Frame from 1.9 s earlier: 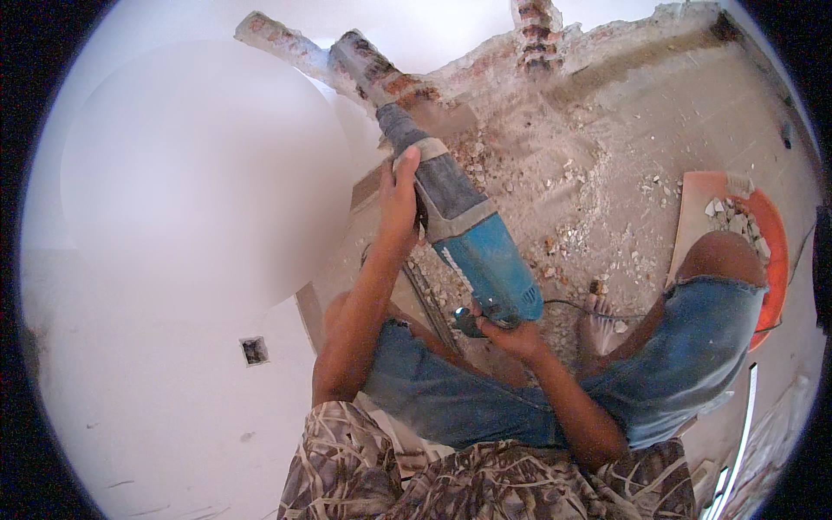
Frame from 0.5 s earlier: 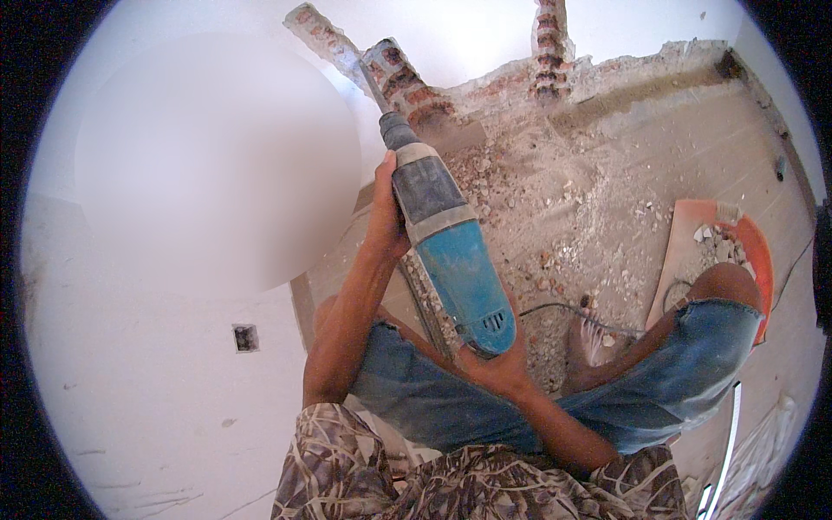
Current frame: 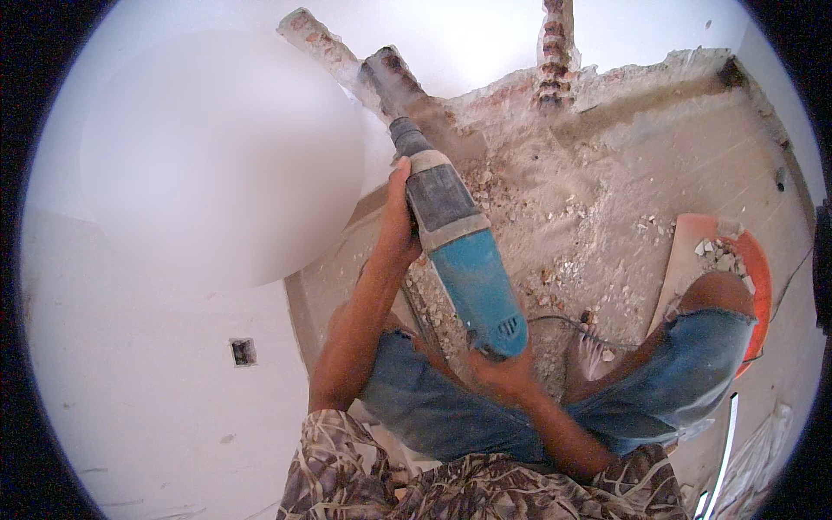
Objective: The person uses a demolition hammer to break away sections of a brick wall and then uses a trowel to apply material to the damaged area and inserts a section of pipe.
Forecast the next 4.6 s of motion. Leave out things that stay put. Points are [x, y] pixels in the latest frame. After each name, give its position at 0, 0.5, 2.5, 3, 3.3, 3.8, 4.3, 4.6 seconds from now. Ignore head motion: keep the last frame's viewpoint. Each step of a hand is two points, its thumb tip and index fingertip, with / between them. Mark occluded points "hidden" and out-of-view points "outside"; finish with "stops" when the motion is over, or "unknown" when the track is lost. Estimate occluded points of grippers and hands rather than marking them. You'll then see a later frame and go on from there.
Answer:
teal demolition hammer: [455, 234] [459, 250] [507, 228] [474, 190] [547, 217] [624, 305] [692, 238] [701, 250]
left hand: [401, 155]/[439, 162] [411, 172]/[443, 181] [436, 152]/[468, 155] [391, 128]/[448, 128] [456, 151]/[507, 156] [629, 230]/[619, 219] [439, 124]/[444, 130] [455, 113]/[460, 124]
right hand: [469, 348]/[502, 292] [473, 357]/[478, 330] [517, 348]/[521, 326] [493, 331]/[519, 280] [548, 375]/[568, 317] [636, 329]/[600, 311] [703, 215]/[685, 219] [706, 231]/[715, 241]

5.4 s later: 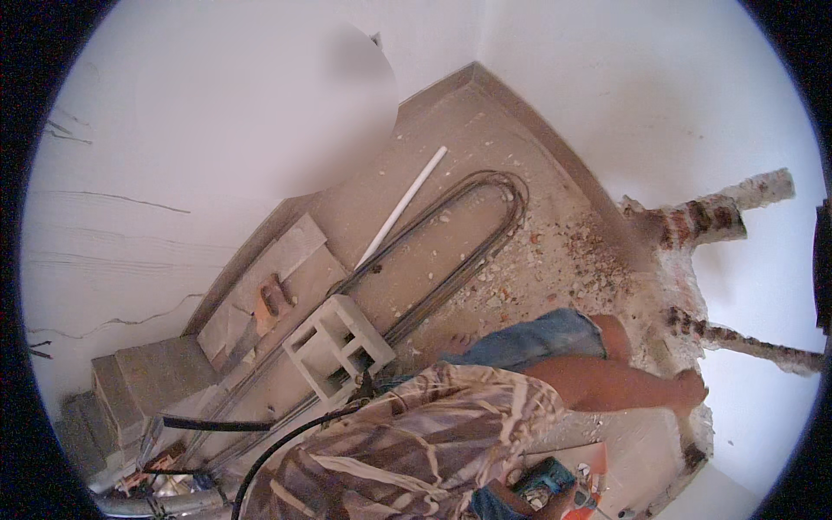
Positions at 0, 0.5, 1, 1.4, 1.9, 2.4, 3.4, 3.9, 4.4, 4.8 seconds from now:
teal demolition hammer: [546, 481] [611, 509] stops
short white PVC pipe: hidden hidden [418, 479] [429, 485] [715, 460] [716, 220] [716, 218] [710, 220] stops
left hand: [681, 412]/[693, 394] [657, 406]/[677, 385] [659, 361]/[683, 335] [622, 411]/[634, 400] [676, 477]/[710, 445] [709, 241]/[704, 203] [713, 225]/[714, 198] stops
right hand: [597, 419]/[623, 421] outside outside [402, 478]/[418, 488] [669, 451]/[700, 450] [645, 406]/[678, 380] [653, 442]/[686, 415] [650, 441]/[680, 416] stops

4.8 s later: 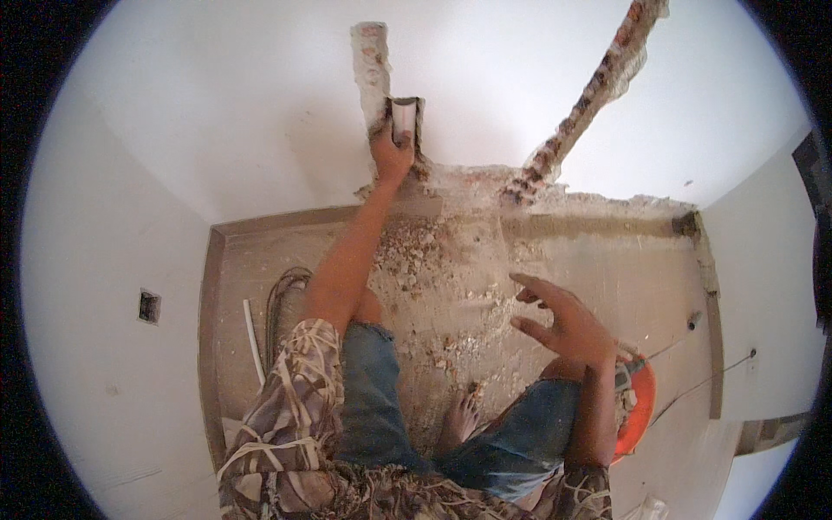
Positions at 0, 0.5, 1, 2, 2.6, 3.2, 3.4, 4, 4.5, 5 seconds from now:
short white PVC pipe: [404, 126] [407, 131] [401, 157] [408, 159] [405, 157] [446, 190] [456, 186] [435, 199] [476, 366] hidden
left hand: [410, 130]/[392, 117] [413, 133]/[393, 117] [404, 162]/[384, 145] [412, 163]/[395, 145] [410, 162]/[392, 148] [436, 180]/[431, 191] [449, 180]/[440, 193] [429, 194]/[419, 200] [480, 336]/[455, 322] [375, 233]/[361, 215]
right hand: [516, 325]/[518, 275] [523, 318]/[524, 268] [524, 319]/[526, 269] [524, 321]/[526, 271] [522, 320]/[524, 271] [517, 317]/[518, 267] [521, 323]/[522, 272] [509, 308]/[506, 262] [517, 295]/[520, 250] [574, 438]/[579, 426]

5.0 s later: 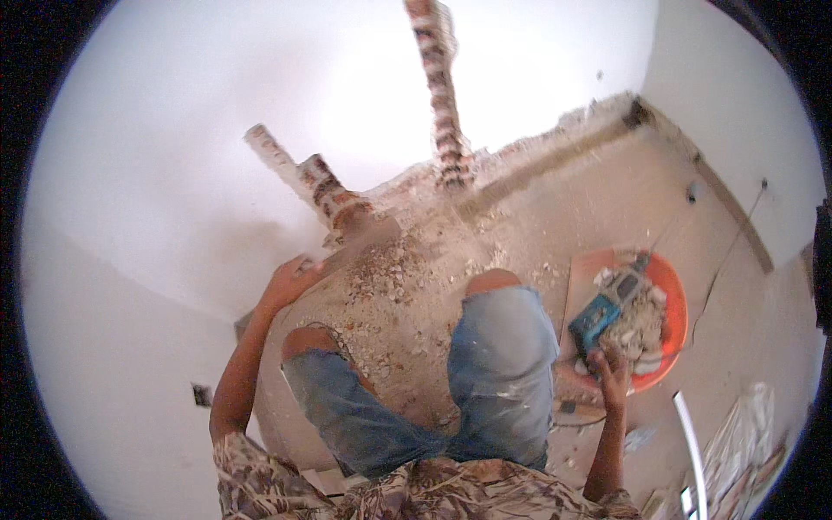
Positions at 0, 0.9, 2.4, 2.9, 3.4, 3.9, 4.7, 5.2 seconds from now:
trowel with wooden handle: [634, 441] [634, 441] [445, 214] [374, 258] [377, 240] [367, 245] [379, 248] [372, 253]
left hand: [321, 268]/[312, 262] [284, 313]/[288, 309] [204, 131]/[173, 126] [197, 141]/[173, 135] [201, 133]/[175, 127] [197, 137]/[172, 130] stops
right hand: [597, 354]/[599, 341] [515, 306]/[521, 287] [528, 265]/[523, 223] [400, 273]/[395, 255] [399, 250]/[397, 233] [391, 267]/[386, 246] [374, 253]/[373, 256] [364, 263]/[372, 255]

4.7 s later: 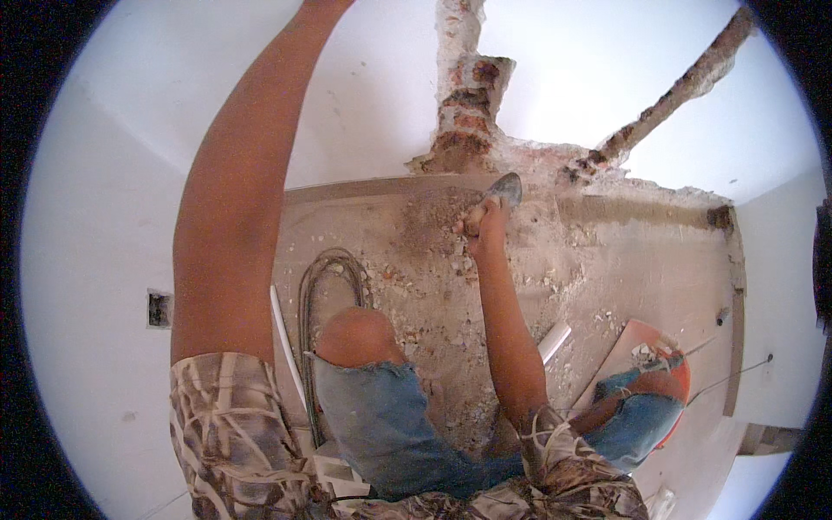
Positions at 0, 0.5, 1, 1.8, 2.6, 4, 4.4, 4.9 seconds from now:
trowel with wooden handle: [498, 199] [480, 196] [462, 199] [495, 186] [442, 203] [441, 204] [447, 202] [428, 203]
right hand: [487, 201]/[481, 202] [467, 203]/[474, 197] [453, 208]/[458, 201] [460, 194]/[470, 180] [434, 223]/[437, 212] [439, 241]/[441, 223] [430, 232]/[443, 215] [419, 234]/[427, 218]

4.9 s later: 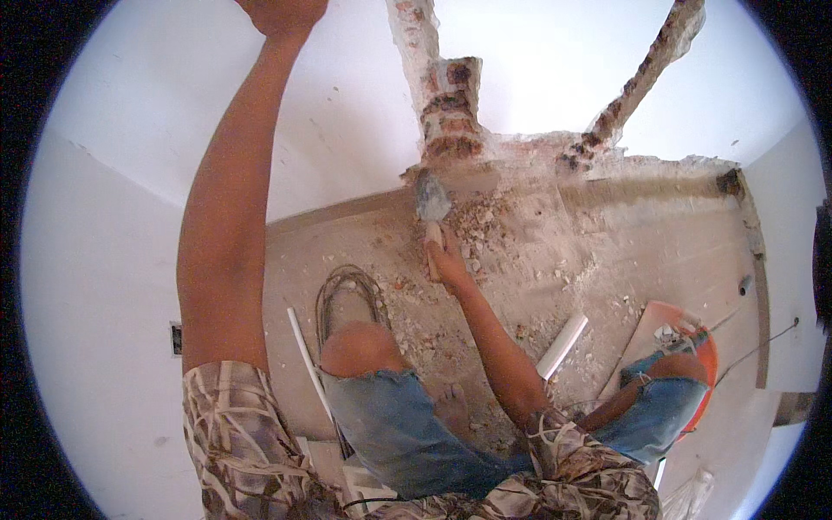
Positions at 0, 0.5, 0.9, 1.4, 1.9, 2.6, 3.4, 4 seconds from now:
trowel with wooden handle: [432, 208] [428, 222] [446, 213] [456, 202] [488, 195] [538, 199] [536, 200] [527, 234]
right hand: [428, 240]/[434, 223] [429, 253]/[428, 233] [463, 223]/[457, 221] [472, 208]/[461, 210] [501, 200]/[488, 202] [546, 203]/[533, 201] [552, 227]/[556, 212] [523, 252]/[528, 241]

